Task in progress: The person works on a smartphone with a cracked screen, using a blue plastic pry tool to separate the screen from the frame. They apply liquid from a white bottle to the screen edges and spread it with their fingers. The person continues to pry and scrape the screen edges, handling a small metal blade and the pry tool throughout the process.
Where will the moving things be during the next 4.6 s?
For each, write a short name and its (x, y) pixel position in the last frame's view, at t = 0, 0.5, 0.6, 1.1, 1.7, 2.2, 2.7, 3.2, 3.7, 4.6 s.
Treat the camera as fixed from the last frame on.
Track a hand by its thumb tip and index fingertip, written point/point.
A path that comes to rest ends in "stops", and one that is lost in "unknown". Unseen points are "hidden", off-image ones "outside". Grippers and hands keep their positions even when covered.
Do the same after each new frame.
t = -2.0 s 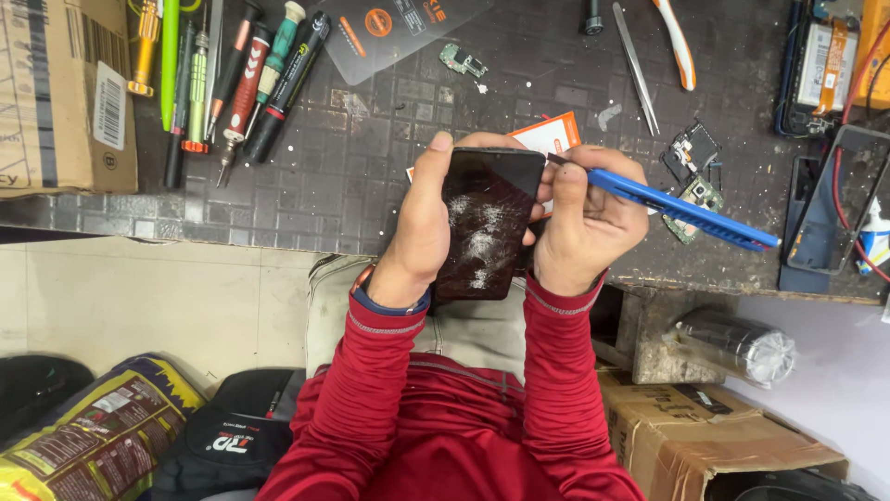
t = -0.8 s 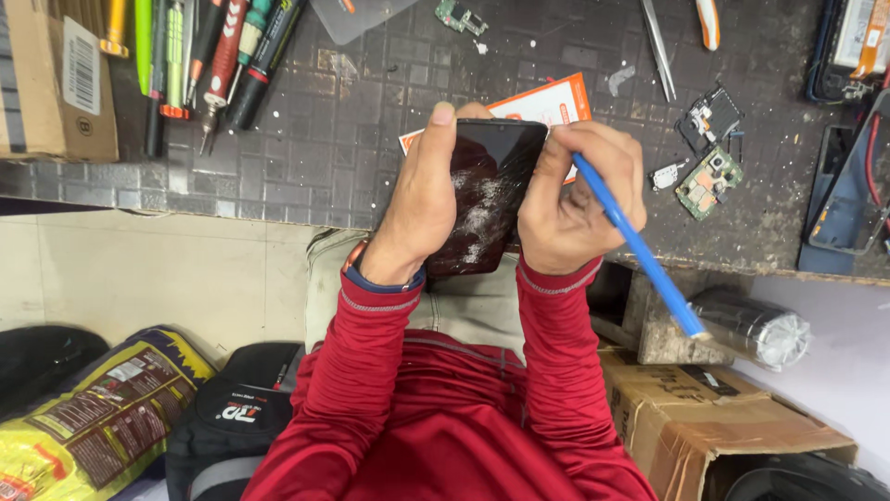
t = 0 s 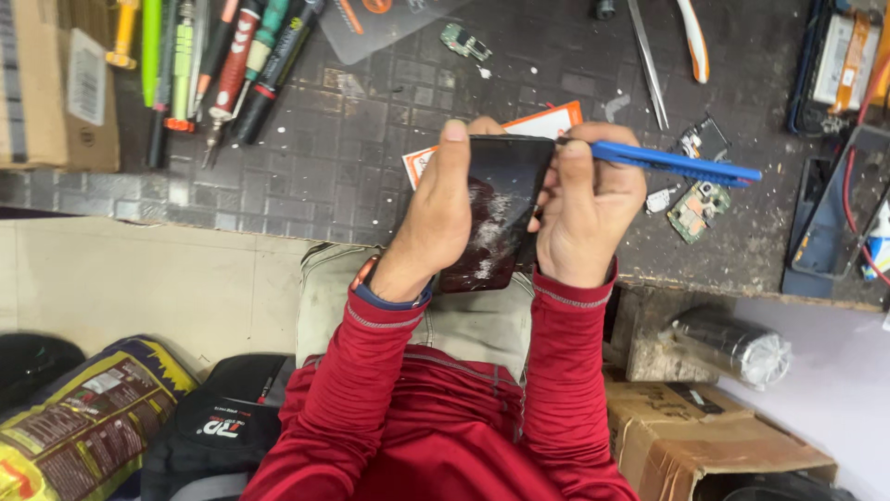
black smartphone with cracked screen: (494, 212) (500, 227) (502, 226) (504, 221) (503, 223) (504, 219) (498, 219) (492, 226) (496, 220) (571, 198)
blue plastic blade tool: (663, 161) (669, 173) (676, 170) (664, 172) (651, 167) (660, 175) (668, 184) (660, 242) (694, 167) (718, 246)
left hand: (445, 119)/(520, 161) (447, 117)/(515, 159) (447, 118)/(513, 157) (441, 116)/(513, 150) (453, 118)/(522, 161) (453, 118)/(522, 160) (450, 117)/(526, 145) (457, 119)/(529, 159) (463, 124)/(530, 163) (574, 90)/(534, 102)
right hand: (572, 139)/(576, 138) (586, 141)/(590, 133) (588, 144)/(606, 134) (588, 148)/(588, 137) (585, 151)/(592, 143) (583, 151)/(591, 147) (576, 153)/(589, 151) (566, 161)/(578, 161) (578, 155)/(588, 149) (653, 171)/(662, 177)

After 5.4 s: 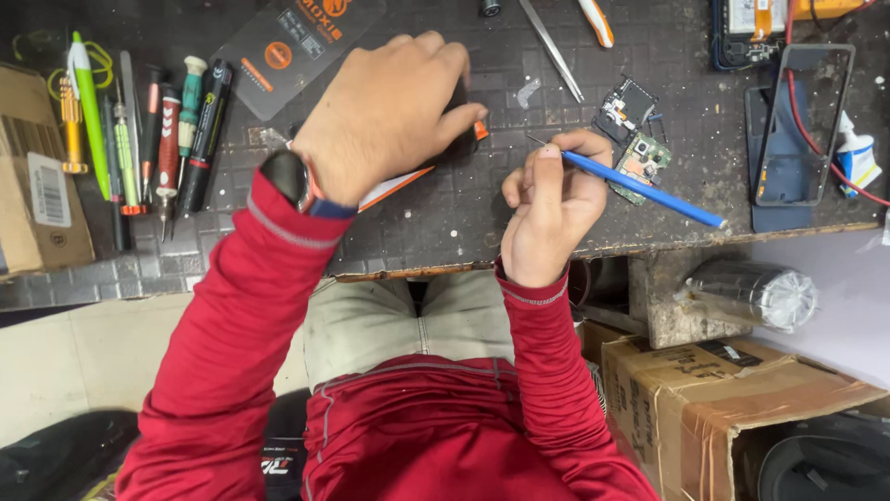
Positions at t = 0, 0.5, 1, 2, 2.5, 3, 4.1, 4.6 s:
black smartphone with cracked screen: (456, 118) (343, 151) stops
blue plastic blade tool: (631, 184) (627, 209) (624, 185) (508, 165) (443, 212) (472, 216) (514, 208) (498, 229)
metal tweezers: (552, 49) (552, 49) (499, 84) (366, 171) (322, 197) (356, 202) (398, 189) (398, 234)
left hand: (475, 113)/(448, 82) (552, 45)/(569, 33) unknown
right hand: (550, 148)/(563, 146) (587, 164)/(599, 152) (599, 160)/(607, 149) (603, 169)/(551, 155) (458, 228)/(444, 186) (482, 222)/(475, 210) (490, 196)/(488, 182) (496, 232)/(495, 218)

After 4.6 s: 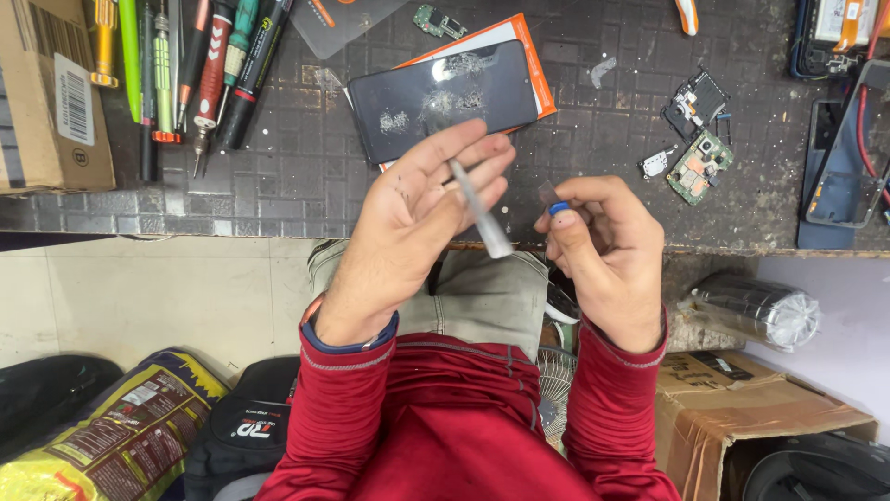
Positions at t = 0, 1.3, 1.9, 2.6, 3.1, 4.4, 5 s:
blue plastic blade tool: (560, 210) (569, 217) (607, 206) (625, 213) (616, 205) (627, 197) (612, 199)
metal tweezers: (473, 199) (533, 147) (566, 165) (579, 172) (573, 183) (554, 167) (570, 175)
left hand: (473, 192)/(481, 121) (501, 171)/(532, 186) (522, 183)/(519, 166) (534, 224)/(546, 169) (550, 196)/(527, 205) (532, 179)/(522, 229) (547, 188)/(537, 228)
right hand: (558, 213)/(557, 197) (548, 197)/(553, 185) (589, 184)/(597, 179) (601, 191)/(597, 182) (592, 195)/(592, 195) (631, 213)/(628, 182) (644, 211)/(618, 184)

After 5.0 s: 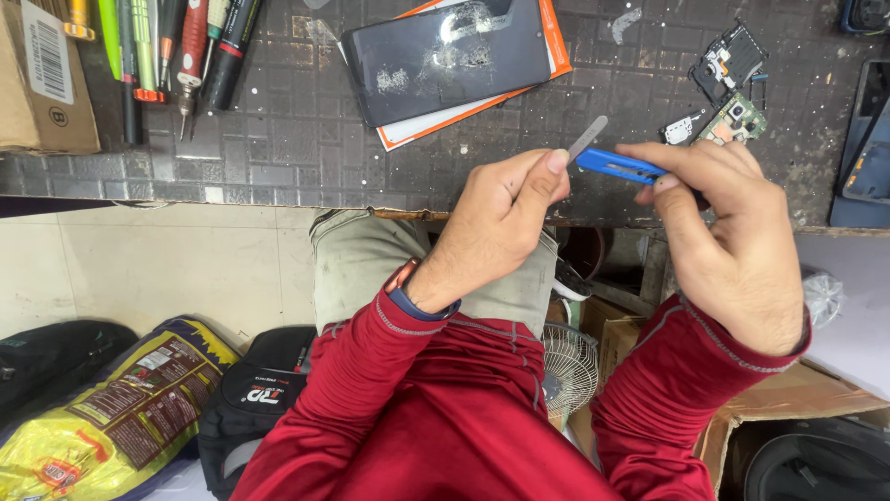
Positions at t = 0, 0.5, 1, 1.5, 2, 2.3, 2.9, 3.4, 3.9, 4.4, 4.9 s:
blue plastic blade tool: (629, 168) (623, 156) (623, 135) (608, 136) (613, 151) (623, 138) (627, 188) (622, 177) (638, 173) (605, 178) (634, 180)
metal tweezers: (583, 141) (571, 145) (523, 115) (475, 109) (463, 99) (463, 96) (467, 103) (468, 105) (514, 139) (506, 178) (523, 192)
left hand: (557, 156)/(546, 199) (544, 160)/(542, 220) (496, 134)/(499, 200) (461, 122)/(470, 189) (446, 114)/(461, 179) (444, 108)/(461, 172) (441, 106)/(465, 170) (392, 105)/(463, 178) (427, 135)/(491, 220) (518, 209)/(537, 228) (543, 224)/(520, 236)
right hand: (664, 182)/(636, 152) (627, 161)/(635, 155) (634, 135)/(626, 131) (626, 156)/(609, 132) (634, 167)/(621, 142) (643, 183)/(634, 123) (631, 194)/(638, 194) (634, 188)/(637, 189) (585, 190)/(593, 178) (543, 182)/(551, 174) (578, 179)/(581, 178)

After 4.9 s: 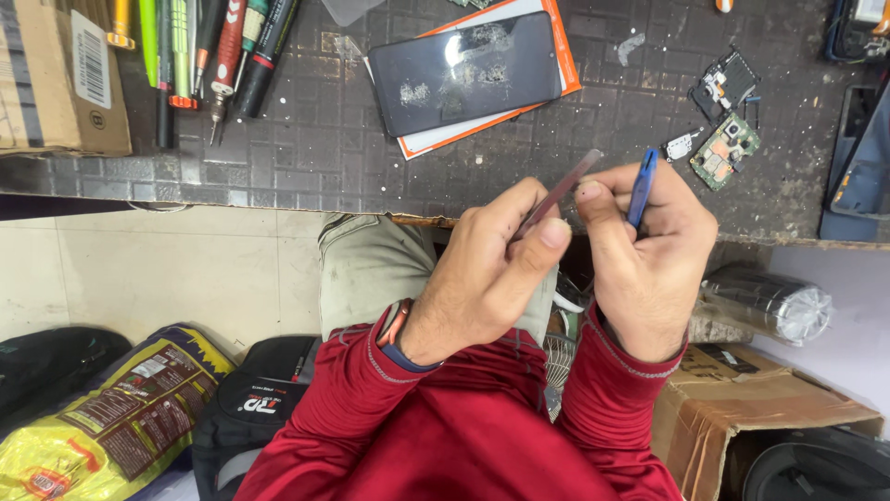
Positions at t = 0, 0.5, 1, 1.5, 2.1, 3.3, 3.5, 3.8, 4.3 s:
blue plastic blade tool: (642, 189) (685, 186) (655, 262) (633, 315) (878, 118) (644, 152) (631, 219) (671, 214) (673, 238)
metal tweezers: (559, 192) (516, 147) (442, 150) (585, 235) (788, 52) outside stops
left hand: (562, 227)/(536, 240) (507, 188)/(521, 218) (434, 162)/(482, 183) (615, 275)/(612, 246) (480, 205)/(389, 134) (511, 173)/(469, 95) (544, 216)/(542, 169) (569, 246)/(571, 208) (568, 245)/(569, 229)
right hand: (590, 188)/(592, 188) (616, 184)/(605, 188) outside/(876, 367) (599, 290)/(598, 280) (841, 109)/(805, 123) (666, 190)/(665, 153) (649, 236)/(655, 205) (661, 233)/(686, 210) (650, 252)/(675, 194)

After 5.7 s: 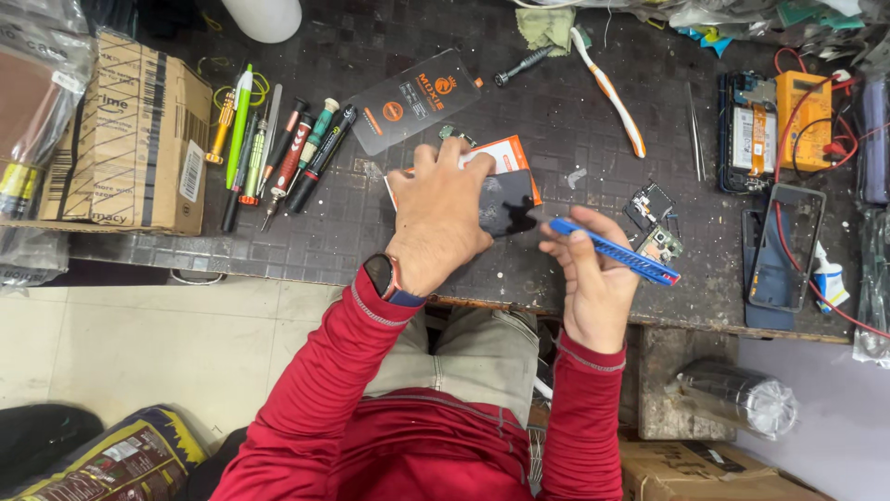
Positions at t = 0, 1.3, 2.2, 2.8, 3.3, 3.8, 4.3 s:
black smartphone with cracked screen: (489, 205) (496, 215) (502, 316) (505, 343) (499, 336) (503, 325) (501, 312)
blue plastic blade tool: (612, 250) (641, 275) (680, 297) (720, 329) (698, 376) (704, 309) (667, 387)
left hand: (483, 244)/(485, 170) (522, 239)/(500, 175) (500, 267)/(535, 259) (458, 260)/(532, 293) (458, 262)/(538, 281) (468, 265)/(538, 283) (471, 272)/(538, 277)
right hand: (577, 233)/(578, 216) (604, 240)/(616, 230) (614, 268)/(639, 258) (596, 286)/(622, 294) (583, 286)/(603, 296) (579, 276)/(589, 278) (571, 280)/(583, 284)

